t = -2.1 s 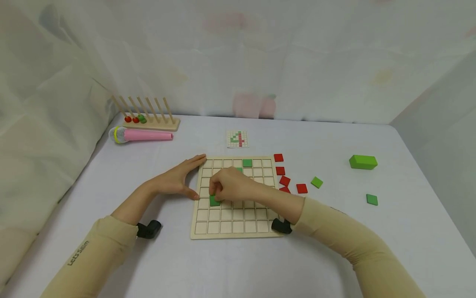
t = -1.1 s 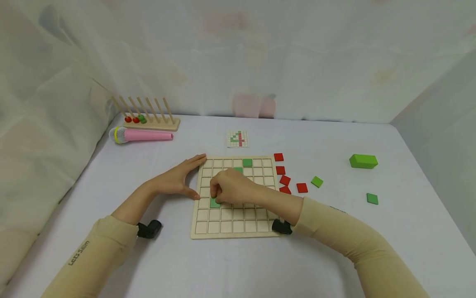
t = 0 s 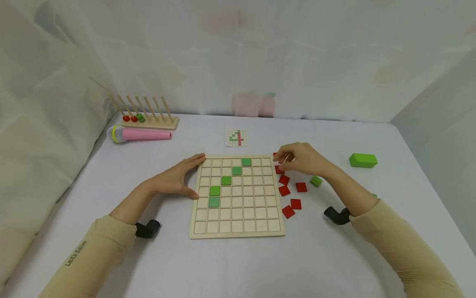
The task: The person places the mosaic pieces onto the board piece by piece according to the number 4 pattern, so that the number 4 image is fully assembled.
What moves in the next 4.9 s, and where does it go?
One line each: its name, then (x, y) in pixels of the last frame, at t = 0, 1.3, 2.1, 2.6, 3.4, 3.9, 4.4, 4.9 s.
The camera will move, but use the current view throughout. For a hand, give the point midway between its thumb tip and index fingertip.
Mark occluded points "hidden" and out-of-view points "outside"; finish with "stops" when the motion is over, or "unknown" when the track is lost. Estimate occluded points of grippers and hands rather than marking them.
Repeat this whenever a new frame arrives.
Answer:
light green square tile: (316, 180) (317, 181) (312, 175) (281, 169) (242, 184) (229, 189) (226, 198) (226, 201)
right hand: (273, 165) (311, 182) (308, 177) (277, 170) (235, 184) (222, 188) (221, 195) (220, 198)

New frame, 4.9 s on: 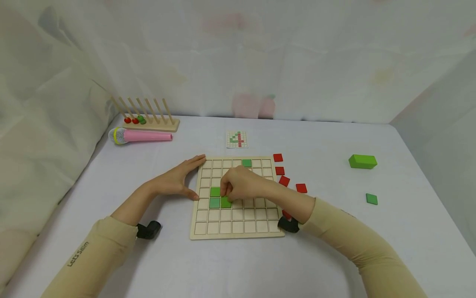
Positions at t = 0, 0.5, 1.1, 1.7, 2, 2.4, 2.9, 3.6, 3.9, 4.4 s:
right hand: (220, 199) (220, 200) (222, 197) (263, 176) (293, 171) (325, 171) (359, 186) (371, 201) stops

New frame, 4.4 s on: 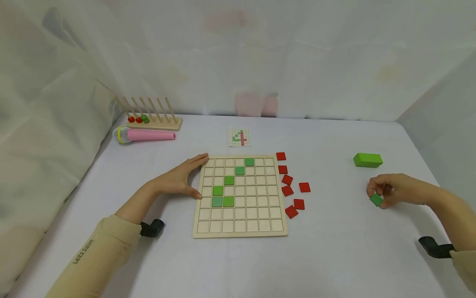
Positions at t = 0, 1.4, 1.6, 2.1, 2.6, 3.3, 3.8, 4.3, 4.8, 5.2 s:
dark green square tile: (377, 199) (274, 186) (263, 188) (246, 195) (241, 198) stops
right hand: (373, 202) (267, 184) (256, 186) (240, 193) (235, 195) (235, 199) (235, 199) (238, 187) (257, 159) (269, 150)

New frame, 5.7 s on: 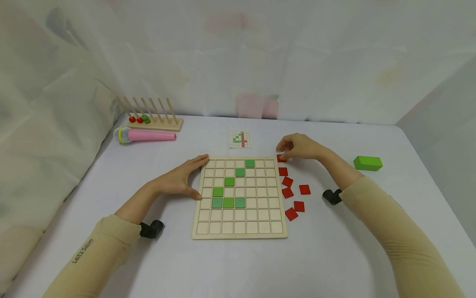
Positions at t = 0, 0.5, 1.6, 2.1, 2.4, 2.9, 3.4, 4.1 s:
red square tile: (282, 158) (281, 158) (276, 151) (262, 159) (256, 165) (250, 171) stops
right hand: (275, 154) (276, 158) (271, 148) (257, 157) (249, 163) (244, 168) stops

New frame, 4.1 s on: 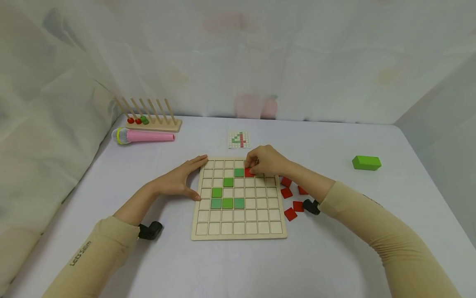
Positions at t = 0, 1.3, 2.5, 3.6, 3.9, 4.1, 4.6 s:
red square tile: (282, 173) (282, 173) (282, 165) (258, 168) (253, 176) (250, 179) (250, 182)
right hand: (243, 171) (277, 166) (276, 165) (252, 167) (247, 173) (244, 176) (243, 179)

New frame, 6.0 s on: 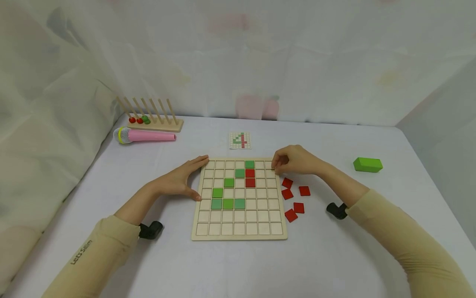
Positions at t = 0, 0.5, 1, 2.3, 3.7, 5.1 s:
red square tile: (287, 183) (287, 183) (287, 183) (287, 171) (253, 187) (251, 193)
right hand: (270, 172) (282, 176) (283, 182) (281, 170) (247, 184) (248, 187)

